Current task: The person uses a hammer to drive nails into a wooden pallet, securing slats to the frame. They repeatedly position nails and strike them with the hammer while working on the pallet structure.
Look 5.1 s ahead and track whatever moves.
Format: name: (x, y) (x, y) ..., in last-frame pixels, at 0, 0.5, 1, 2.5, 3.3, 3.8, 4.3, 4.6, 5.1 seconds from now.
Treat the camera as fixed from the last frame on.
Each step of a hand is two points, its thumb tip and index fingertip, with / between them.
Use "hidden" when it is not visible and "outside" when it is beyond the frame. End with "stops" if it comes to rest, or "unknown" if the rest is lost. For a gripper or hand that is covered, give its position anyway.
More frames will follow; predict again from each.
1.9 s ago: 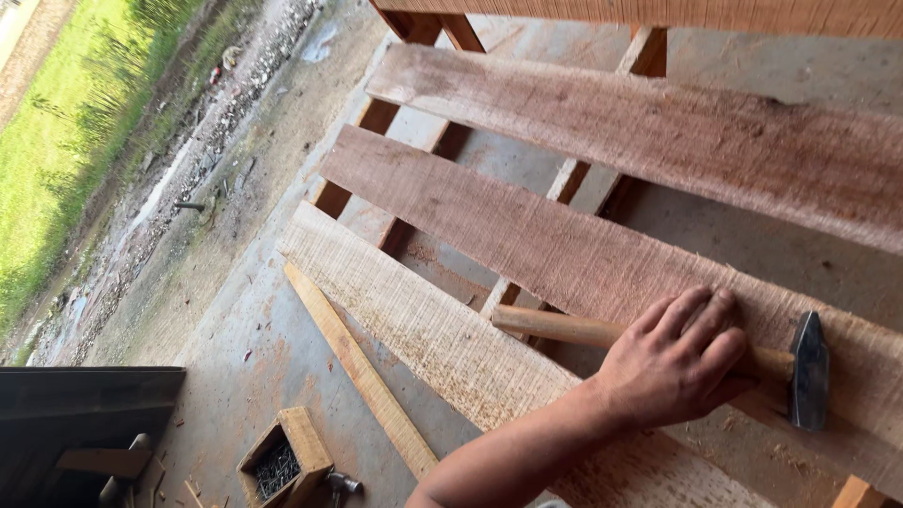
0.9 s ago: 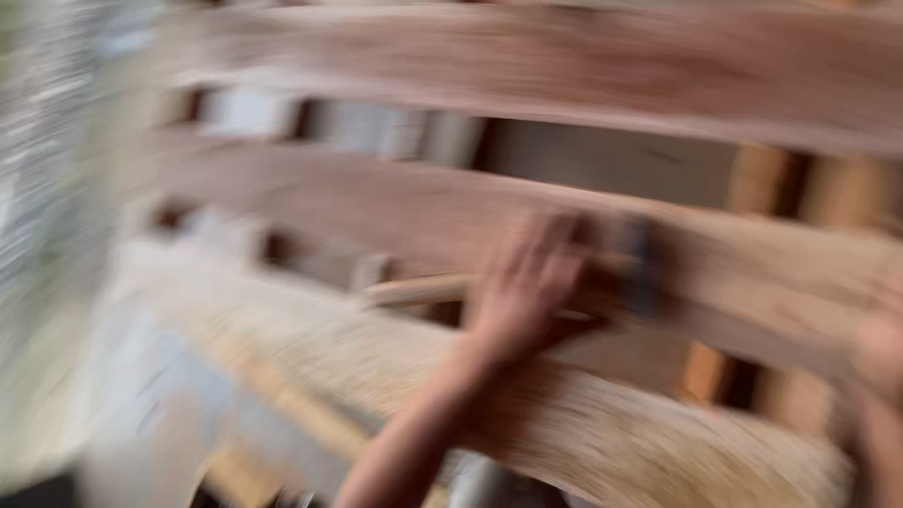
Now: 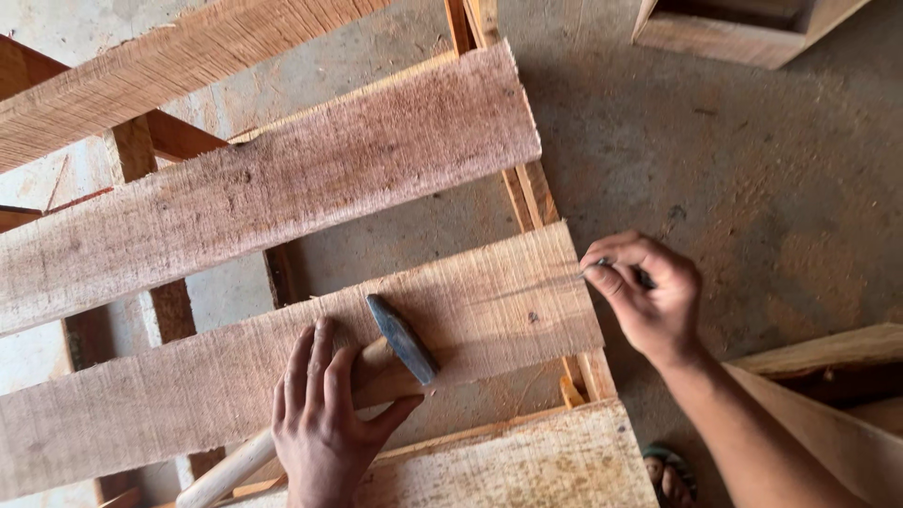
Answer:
wooden-handled hammer: (327, 398) (331, 391) (327, 400) (323, 394) (458, 391) (486, 364) (451, 372) stops
small steel nail: (590, 270) (577, 266) (580, 269) (575, 288) (559, 284) (558, 285) (558, 286) (556, 286) hidden
left hand: (418, 389)/(349, 344) (414, 388)/(349, 338) (415, 393)/(347, 350) (336, 417)/(297, 390) (439, 456)/(417, 406) (457, 436)/(438, 380) (436, 438)/(411, 385) (438, 433)/(420, 378) (436, 431)/(419, 378)
right hand: (596, 264)/(598, 263) (583, 264)/(584, 259) (580, 270)/(586, 266) (575, 291)/(586, 285) (561, 282)/(571, 287) (561, 288)/(570, 287) (552, 286)/(563, 285) (550, 287)/(561, 282) (577, 326)/(542, 270)

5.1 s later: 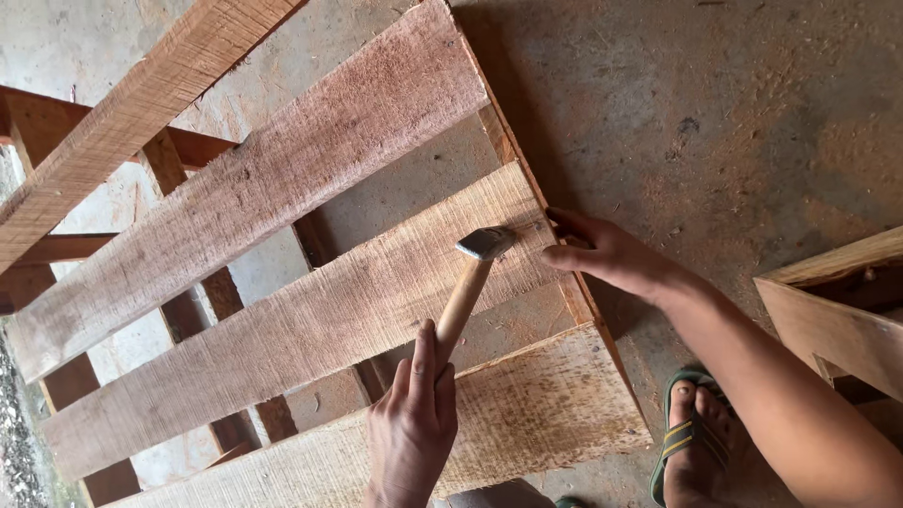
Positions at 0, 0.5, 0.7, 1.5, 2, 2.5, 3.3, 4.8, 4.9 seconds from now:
wooden-handled hammer: (454, 317) (460, 350) (456, 305) (404, 344) (422, 338) (418, 338) (433, 337) (453, 316) (444, 322)
small steel nail: hidden hidden hidden hidden (547, 199) (551, 212) (538, 224) stops
left hand: (444, 369)/(421, 325) (449, 373)/(420, 334) (438, 353)/(430, 299) (412, 398)/(379, 365) (424, 394)/(395, 356) (422, 395)/(390, 357) (438, 398)/(404, 360) (443, 366)/(415, 328) (438, 378)/(406, 340)
right hand: (554, 260)/(534, 211) (544, 258)/(535, 246) (544, 258)/(533, 232) (540, 248)/(514, 240) (554, 208)/(550, 201) (556, 206)/(562, 202) (536, 224)/(547, 217) (531, 226)/(536, 218) (542, 222)/(543, 205)

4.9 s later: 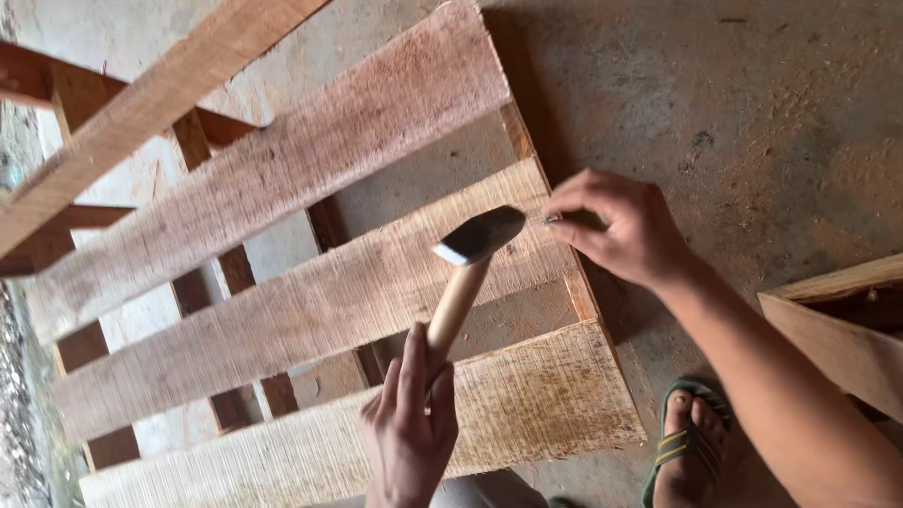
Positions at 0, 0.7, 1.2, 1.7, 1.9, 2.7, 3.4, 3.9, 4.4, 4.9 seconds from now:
wooden-handled hammer: (450, 310) (483, 308) (465, 280) (435, 280) (424, 337) (471, 266) (473, 276) (457, 271) (365, 320) (317, 381)
left hand: (441, 364)/(413, 324) (463, 357)/(444, 312) (445, 348)/(429, 308) (433, 344)/(420, 312) (445, 348)/(435, 315) (437, 335)/(424, 315) (444, 328)/(433, 287) (445, 324)/(429, 271) (378, 385)/(350, 353) (340, 432)/(312, 410)
right hand: (552, 219)/(554, 204) (522, 169)/(534, 185) (516, 166)/(535, 179) (517, 160)/(508, 175) (516, 163)/(510, 178) (521, 163)/(508, 176) (521, 157)/(506, 160) (517, 162)/(516, 170) (531, 187)/(537, 176) (544, 197)/(564, 164)

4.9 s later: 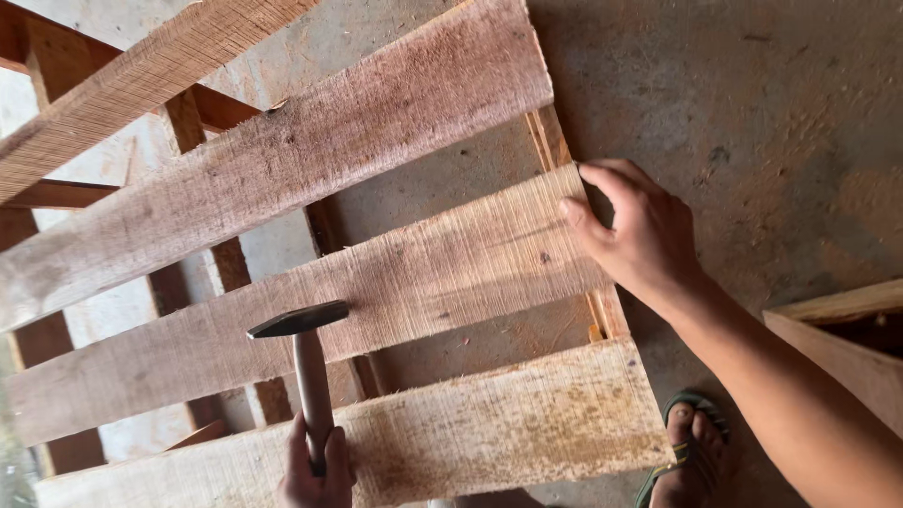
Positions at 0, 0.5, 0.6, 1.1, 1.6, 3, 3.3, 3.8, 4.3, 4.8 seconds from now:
wooden-handled hammer: (312, 384) (322, 385) (322, 380) (356, 363) (499, 296) (214, 486) (274, 478) (289, 506) (267, 447) (168, 305)
small steel nail: hidden hidden hidden hidden hidden (245, 226) (291, 222) (253, 195) (258, 197) (254, 207)
left hand: (336, 438)/(306, 415) (339, 435)/(305, 413) (340, 431)/(304, 409) (369, 424)/(338, 400) (468, 357)/(453, 312) outside outside outside (250, 504)/(241, 476) (154, 356)/(132, 326)
right hand: (571, 205)/(592, 172) (577, 236)/(599, 183) (583, 245)/(599, 188) (596, 291)/(589, 222) (588, 289)/(600, 238) (256, 228)/(259, 222) (289, 221)/(290, 214) (250, 199)/(254, 194) (255, 200)/(262, 199) (254, 208)/(259, 205)

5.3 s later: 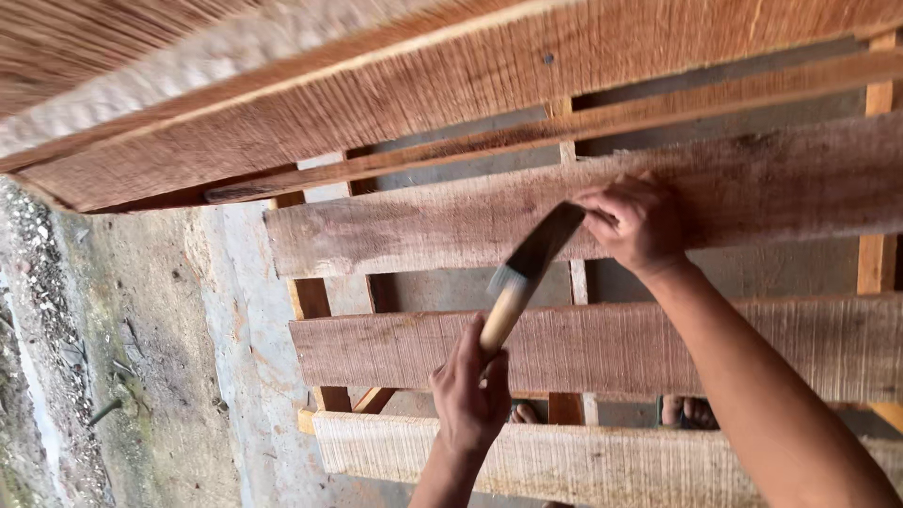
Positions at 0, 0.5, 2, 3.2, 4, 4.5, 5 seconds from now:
wooden-handled hammer: (508, 303) (465, 414) (434, 419) (483, 346) outside outside (548, 475)
small steel nail: hidden hidden hidden (632, 211) (617, 333) (617, 334) (606, 348)
left hand: (501, 342)/(480, 311) (502, 348)/(486, 326) (508, 308)/(492, 298) (485, 393)/(472, 397) outside outside outside/(535, 498)
right hand: (575, 210)/(581, 204) (627, 189)/(616, 185) (663, 168)/(650, 163) (653, 221)/(657, 211) (612, 336)/(621, 333) (611, 333)/(620, 338) (601, 348)/(610, 352)

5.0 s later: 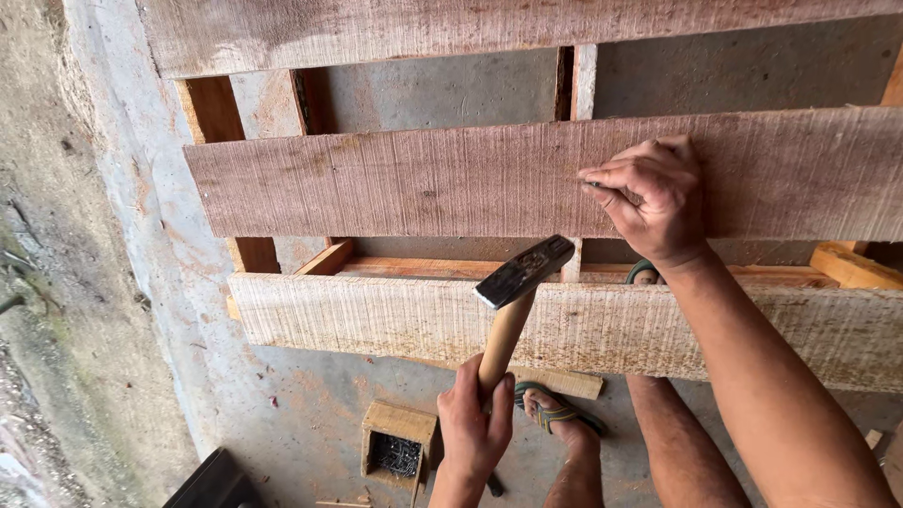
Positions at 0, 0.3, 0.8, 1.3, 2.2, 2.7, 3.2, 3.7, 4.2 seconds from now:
wooden-handled hammer: (504, 332) (515, 309) (523, 270) (498, 284) (381, 416) (501, 287) (504, 230) (524, 251) (512, 254)
small steel nail: (588, 183) (583, 189) (603, 195) (588, 188) (563, 175) hidden hidden hidden hidden
left hand: (505, 377)/(487, 356) (506, 348)/(489, 326) (500, 319)/(480, 298) (485, 332)/(465, 316) (495, 323)/(481, 308) (488, 317)/(483, 313) (495, 284)/(477, 292) (506, 317)/(490, 315) (500, 341)/(490, 326)
right hand: (583, 185)/(594, 186) (578, 186)/(589, 188) (577, 184)/(587, 188) (593, 173)/(602, 157) (647, 118)/(656, 118) (653, 113)/(660, 109) (654, 107)/(661, 102) (648, 121)/(654, 113) (648, 112)/(658, 111)

